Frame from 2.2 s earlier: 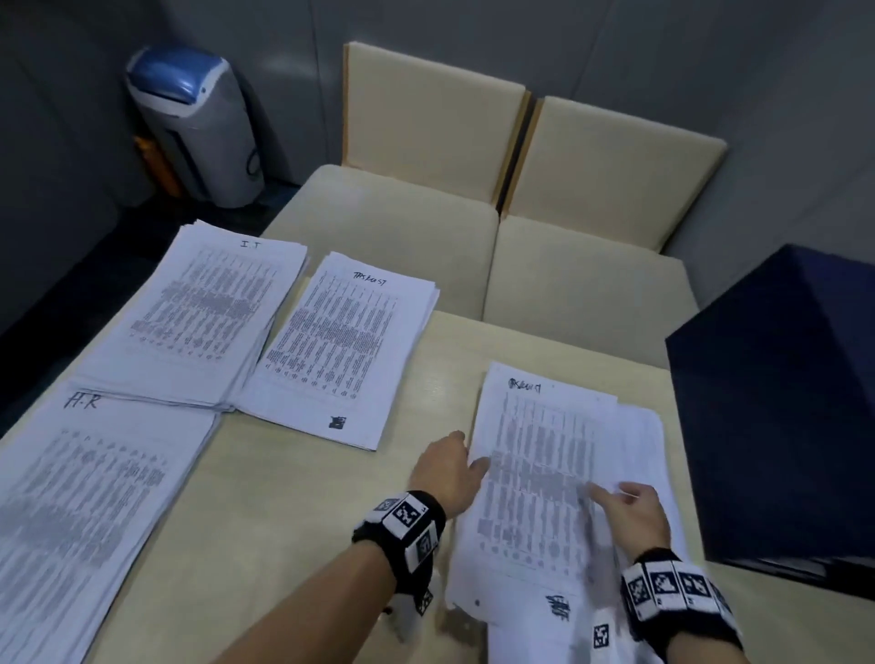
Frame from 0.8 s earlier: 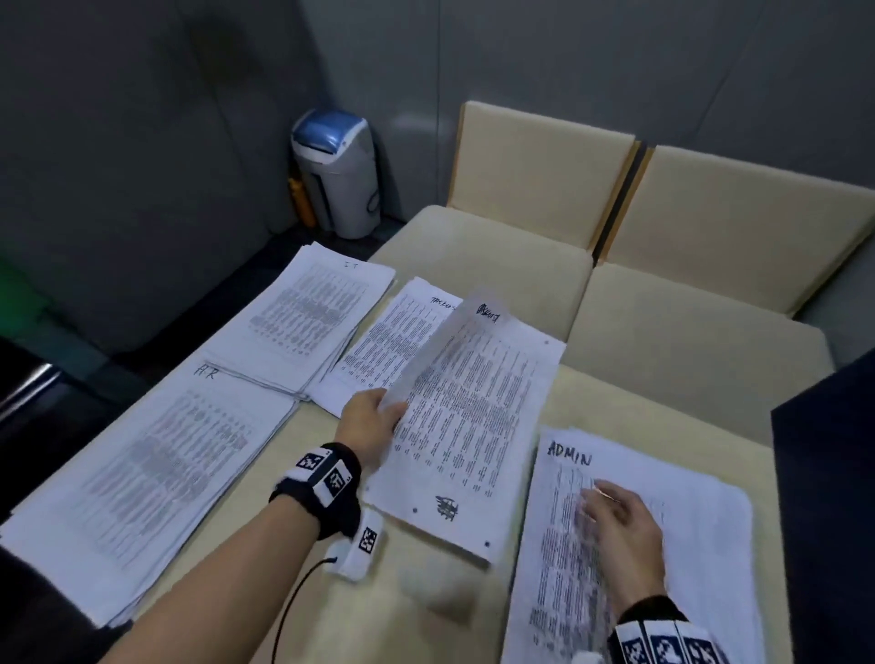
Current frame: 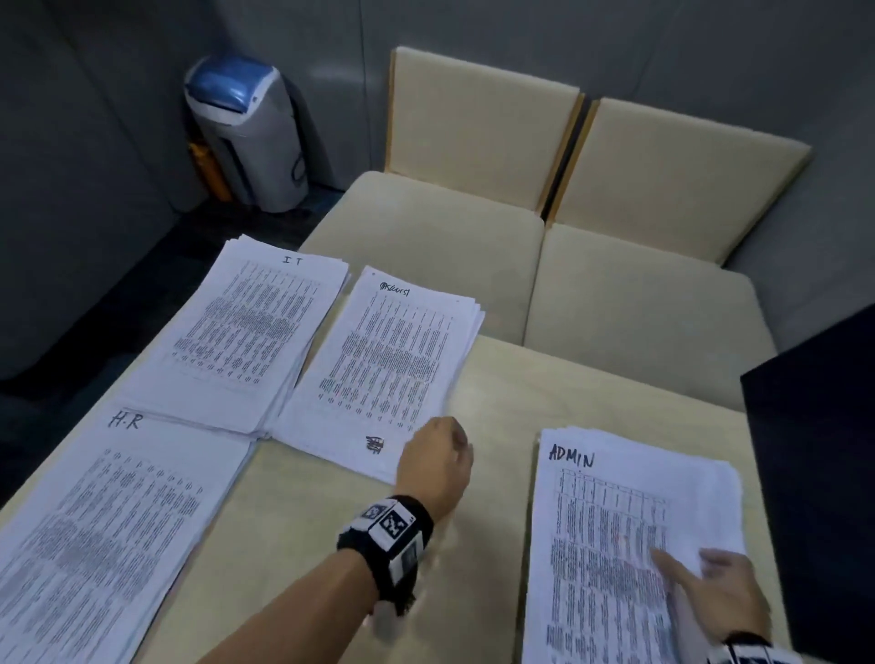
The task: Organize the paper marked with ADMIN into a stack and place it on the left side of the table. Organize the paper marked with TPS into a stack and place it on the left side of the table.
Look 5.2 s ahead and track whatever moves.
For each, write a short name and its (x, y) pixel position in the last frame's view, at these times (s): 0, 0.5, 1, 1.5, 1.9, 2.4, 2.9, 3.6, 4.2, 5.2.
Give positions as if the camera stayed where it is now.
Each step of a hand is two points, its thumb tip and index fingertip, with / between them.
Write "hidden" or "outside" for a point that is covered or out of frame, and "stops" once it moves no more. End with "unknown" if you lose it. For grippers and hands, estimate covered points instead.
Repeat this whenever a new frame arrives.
bunch of printed sheets marked ADMIN: (611, 559) (659, 588) (639, 613) (657, 579) (626, 598) (645, 620) (655, 639) (677, 633) (681, 467) (259, 637)
left hand: (469, 444)/(463, 444) (532, 522)/(524, 538) (541, 513)/(537, 541) (539, 505)/(549, 505) (548, 534)/(580, 539) (573, 524)/(539, 561) (557, 534)/(538, 551) (592, 576)/(616, 537) (578, 492)/(580, 483) (182, 653)/(190, 603)
right hand: (649, 556)/(694, 563) (758, 585)/(746, 586) (740, 614)/(730, 599) (734, 589)/(731, 557) (710, 601)/(711, 583) (737, 612)/(738, 585) (763, 585)/(759, 604) (749, 599)/(755, 579) (729, 521)/(720, 519) (582, 633)/(594, 621)

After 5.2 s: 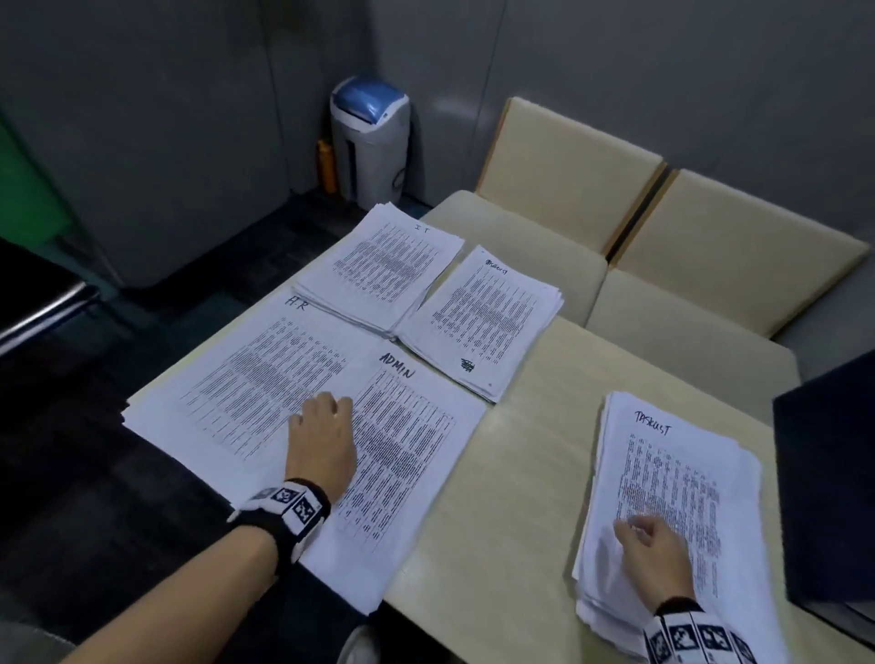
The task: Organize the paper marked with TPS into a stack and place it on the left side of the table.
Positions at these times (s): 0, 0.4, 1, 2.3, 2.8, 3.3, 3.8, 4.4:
bunch of printed sheets marked ADMIN: (380, 459) (365, 453) (347, 453) stops
bunch of printed sheets marked TPS: (667, 509) (667, 509) (646, 528) (657, 543) (664, 558) (669, 565) (662, 528) (655, 547)
left hand: (334, 446)/(342, 419) (437, 474)/(427, 450) (629, 454)/(609, 460) (619, 443)/(603, 454) (601, 448)/(599, 446) (609, 442)/(586, 463) (614, 453)/(631, 464) (604, 463)/(585, 458)
right hand: (617, 525)/(626, 524) (698, 566)/(709, 565) (718, 518)/(738, 529) (737, 547)/(730, 541) (744, 549)/(739, 539) (748, 556)/(730, 544) (732, 542)/(720, 529) (729, 566)/(722, 552)

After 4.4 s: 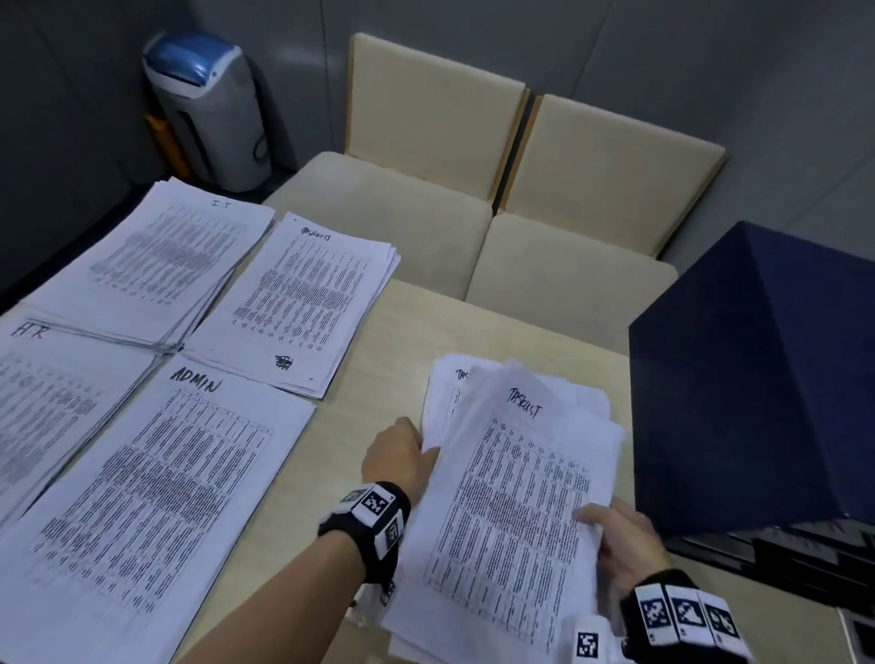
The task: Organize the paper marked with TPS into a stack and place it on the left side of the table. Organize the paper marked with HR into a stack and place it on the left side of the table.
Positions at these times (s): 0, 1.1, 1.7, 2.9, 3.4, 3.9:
bunch of printed sheets marked TPS: (510, 518) (547, 500) (537, 381) (298, 303) stops
bunch of printed sheets marked HR: hidden (504, 506) (504, 506) (504, 506) (515, 479) (526, 507)
left hand: (436, 444)/(415, 444) (483, 418)/(474, 450) (456, 398)/(451, 371) (345, 327)/(345, 327) (444, 433)/(424, 446) (447, 428)/(431, 448)
right hand: (573, 526)/(569, 510) (603, 489)/(610, 471) (581, 429)/(578, 404) (515, 432)/(562, 455) (568, 458)/(588, 489) (611, 498)/(605, 483)

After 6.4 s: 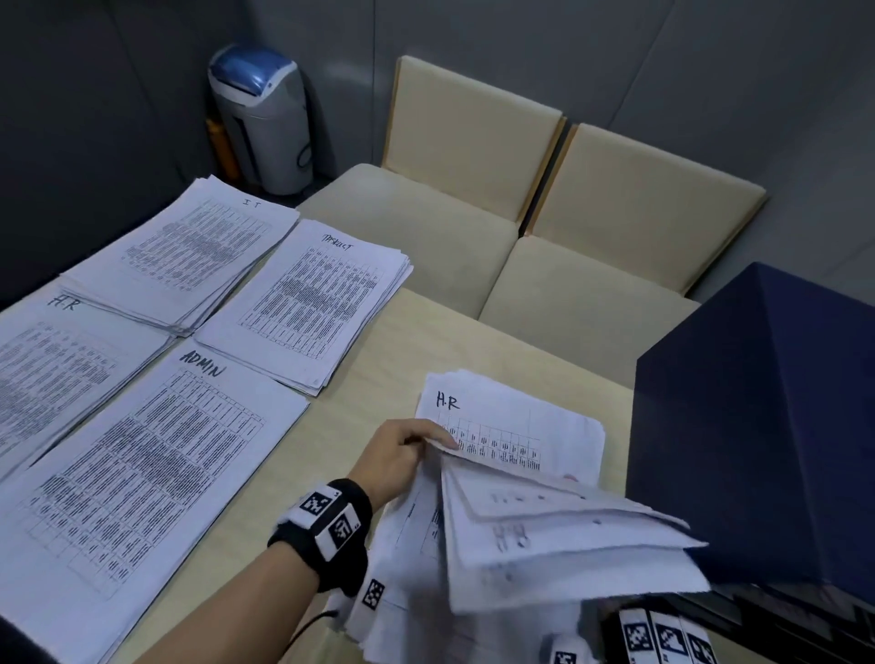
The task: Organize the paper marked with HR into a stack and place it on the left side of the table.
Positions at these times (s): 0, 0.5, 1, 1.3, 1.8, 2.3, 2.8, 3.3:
bunch of printed sheets marked HR: (526, 527) (513, 522) hidden hidden hidden hidden (517, 540) (511, 518)
left hand: (410, 453)/(452, 452) (425, 440)/(410, 458) unknown

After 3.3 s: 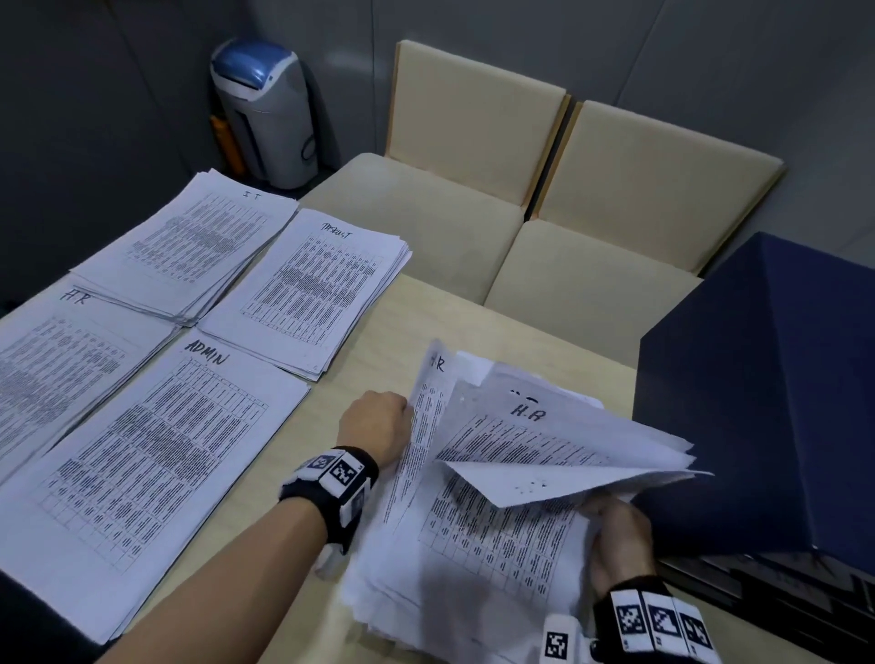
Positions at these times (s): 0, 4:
bunch of printed sheets marked HR: (509, 496) (493, 464)
left hand: (407, 402)/(394, 427) (429, 407)/(435, 411)
right hand: (578, 515)/(579, 503) (556, 440)/(547, 425)

